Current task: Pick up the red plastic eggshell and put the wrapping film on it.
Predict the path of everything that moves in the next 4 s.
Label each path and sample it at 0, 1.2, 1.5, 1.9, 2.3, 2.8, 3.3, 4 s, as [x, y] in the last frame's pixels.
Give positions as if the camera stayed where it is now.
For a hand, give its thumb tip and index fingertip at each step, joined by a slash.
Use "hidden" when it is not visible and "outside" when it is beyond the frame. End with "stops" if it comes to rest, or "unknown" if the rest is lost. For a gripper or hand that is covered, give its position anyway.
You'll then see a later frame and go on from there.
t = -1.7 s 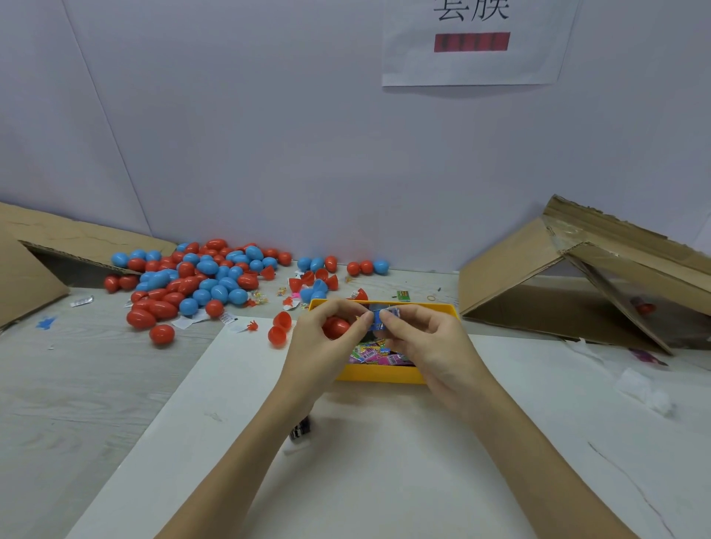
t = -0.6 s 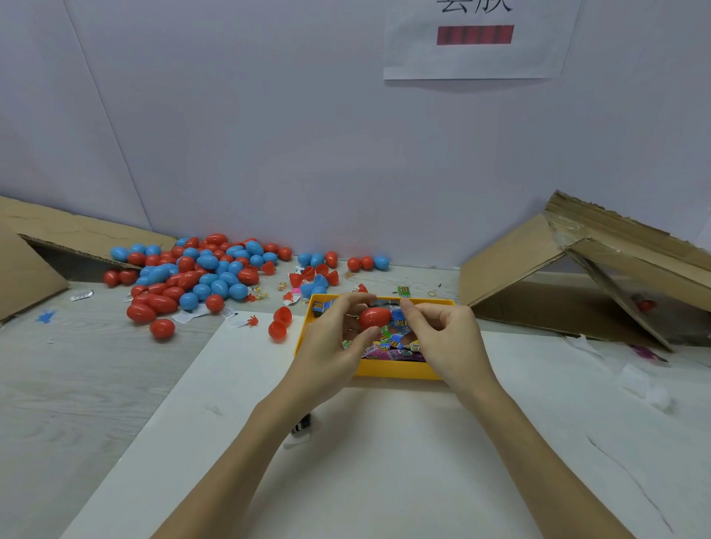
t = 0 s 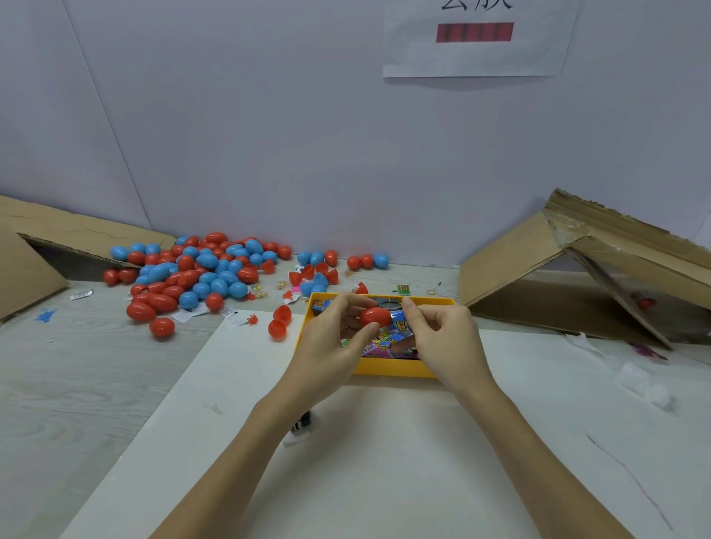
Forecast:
red plastic egg: [375, 318] [363, 309] [364, 309] [364, 310] [370, 303] [377, 298] [383, 305] [384, 310]
blue printed wrapping film: [401, 318] [378, 303] [378, 303] [379, 304] [382, 301] [388, 314] stops
left hand: [379, 324]/[375, 302] [365, 309]/[366, 290] [365, 310]/[364, 288] [366, 313]/[368, 287] [378, 318]/[371, 284] [379, 315]/[373, 267] [377, 309]/[380, 284] [372, 308]/[383, 291]
right hand: [405, 297]/[400, 330] [387, 309]/[384, 288] [386, 311]/[384, 288] [384, 312]/[383, 289] [384, 306]/[387, 288] [390, 297]/[375, 295] [388, 294]/[371, 306] [388, 294]/[362, 313]

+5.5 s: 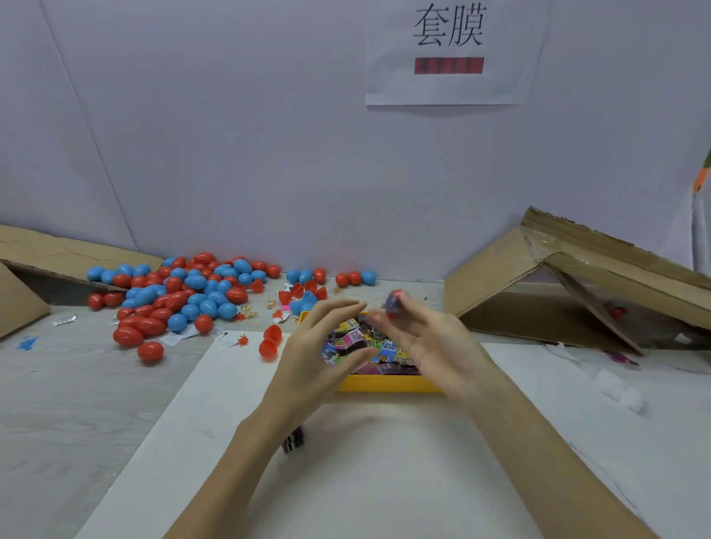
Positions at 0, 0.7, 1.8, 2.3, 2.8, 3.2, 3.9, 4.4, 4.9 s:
red plastic egg: [342, 280] [342, 280] [347, 318] [362, 334] [372, 330] [353, 312] [357, 323] [358, 326] [362, 329]
left hand: [373, 348]/[365, 304] [346, 299]/[342, 295] [361, 314]/[355, 304] [355, 313]/[358, 316] [363, 321]/[369, 320] [350, 312]/[353, 305] [357, 321]/[356, 312] [360, 323]/[358, 314] [361, 325]/[359, 317]
right hand: [398, 295]/[381, 304] [408, 311]/[393, 318] [384, 337]/[378, 334] [369, 336]/[366, 316] [381, 323]/[376, 320] [395, 332]/[393, 322] [392, 329]/[388, 329] [391, 337]/[395, 314] [387, 329]/[385, 328]

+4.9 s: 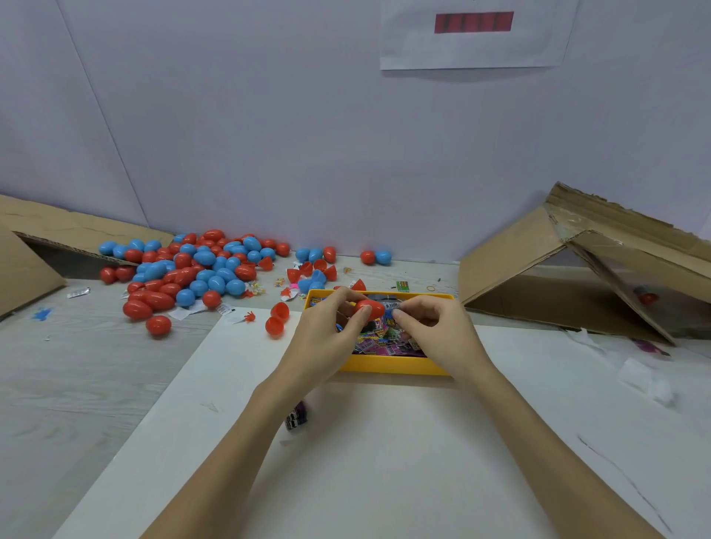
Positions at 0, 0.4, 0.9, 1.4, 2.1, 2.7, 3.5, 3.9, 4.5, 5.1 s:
red plastic egg: [370, 309] [370, 305] [370, 307] [366, 308] [374, 301] [374, 302] [376, 302] [376, 300] [376, 298] [379, 294]
blue printed wrapping film: [389, 316] [394, 309] [392, 308] [382, 308] [385, 291] [386, 292] [392, 294] [390, 297] [392, 292] [391, 303]
left hand: [369, 304]/[367, 297] [368, 300]/[368, 293] [369, 302]/[369, 295] [372, 306]/[372, 296] [373, 301]/[373, 287] [371, 297]/[374, 287] [374, 298]/[377, 285] [376, 302]/[378, 282] [375, 301]/[379, 276] [388, 310]/[382, 270]
right hand: [396, 309]/[394, 308] [400, 304]/[396, 310] [401, 304]/[391, 312] [394, 302]/[383, 312] [394, 299]/[391, 282] [395, 300]/[390, 282] [391, 299]/[391, 281] [387, 304]/[388, 285] [392, 300]/[395, 281] [392, 288]/[385, 289]

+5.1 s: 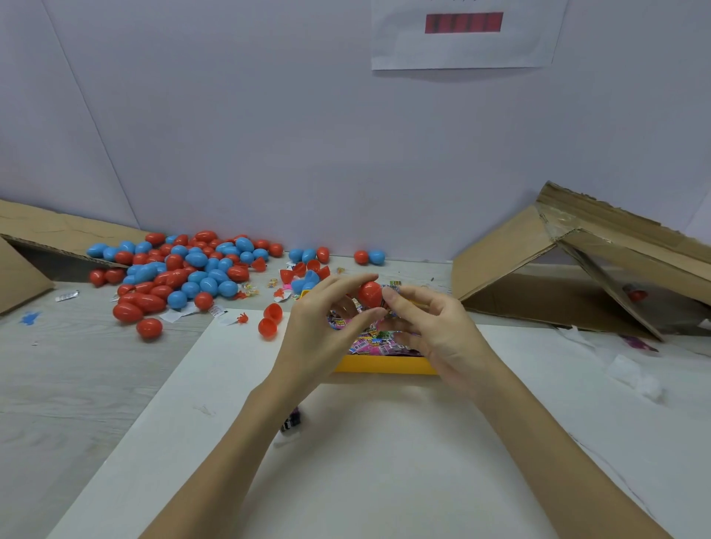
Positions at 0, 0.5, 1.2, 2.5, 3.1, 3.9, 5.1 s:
red plastic egg: [371, 295] [376, 293] [384, 305] [380, 297] [397, 286] hidden hidden
blue printed wrapping film: [383, 303] [386, 307] [389, 303] [379, 297] [400, 295] hidden hidden
red plastic egg: [361, 257] [361, 257] [361, 257] [361, 257] [361, 257] [361, 257] [391, 298]
left hand: [380, 310]/[374, 271] [377, 302]/[383, 270] [387, 315]/[380, 292] [388, 313]/[376, 285] [387, 319]/[369, 272] [369, 266]/[363, 267] [378, 283]/[388, 291]
right hand: [384, 288]/[377, 290] [384, 286]/[367, 297] [396, 282]/[390, 296] [399, 283]/[391, 283] [410, 282]/[395, 286] [436, 292]/[415, 297] [396, 307]/[393, 283]

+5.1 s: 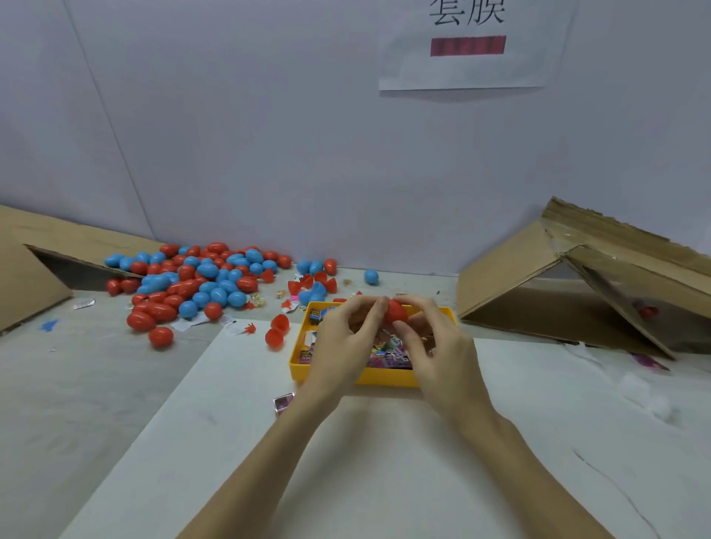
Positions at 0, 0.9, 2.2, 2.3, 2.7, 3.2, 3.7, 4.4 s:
red plastic egg: [394, 312] [393, 313] [367, 305] [373, 310] [374, 323] [367, 324] [374, 332] [385, 322]
blue printed wrapping film: hidden hidden [409, 335] [414, 328] [407, 325] [395, 324] [399, 335] [406, 325]
left hand: [381, 297]/[392, 305] [393, 320]/[392, 297] [362, 301]/[363, 291] [367, 304]/[369, 298] [369, 302]/[379, 318] [387, 314]/[387, 319] [394, 331]/[393, 327] [384, 319]/[393, 296]
right hand: [399, 321]/[396, 297] [417, 306]/[404, 319] [416, 325]/[410, 321] [423, 324]/[419, 312] [417, 319]/[411, 309] [437, 297]/[419, 292] [391, 337]/[393, 330] [413, 312]/[405, 325]

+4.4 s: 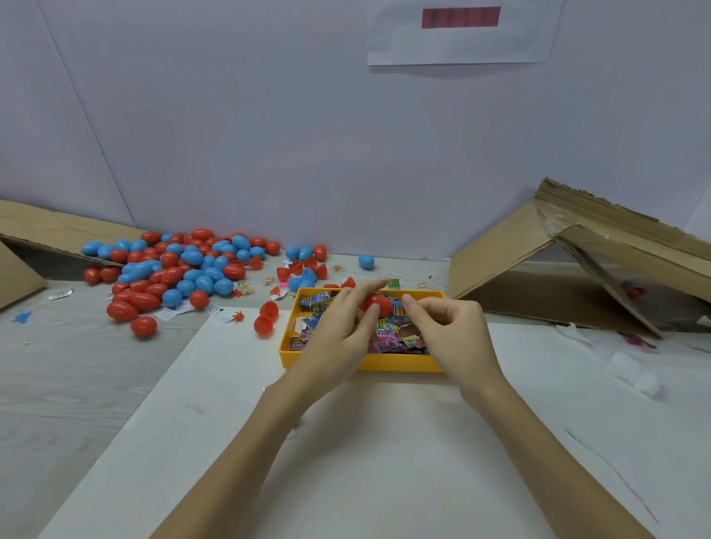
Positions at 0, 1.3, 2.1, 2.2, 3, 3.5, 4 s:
red plastic egg: [378, 306] [380, 300] [388, 296] [390, 294] [390, 301] [394, 302] [400, 300]
blue printed wrapping film: [399, 308] [395, 291] [402, 300] [404, 302] [396, 306] [398, 302] [402, 299]
left hand: [377, 302]/[386, 278] [383, 296]/[382, 285] [391, 312]/[390, 268] [396, 310]/[395, 266] [384, 301]/[396, 277] [397, 306]/[400, 279] [404, 315]/[394, 287]
right hand: [407, 295]/[398, 308] [400, 295]/[400, 282] [403, 295]/[393, 292] [404, 294]/[392, 292] [397, 293]/[381, 301] [400, 287]/[386, 302] [406, 282]/[379, 306]

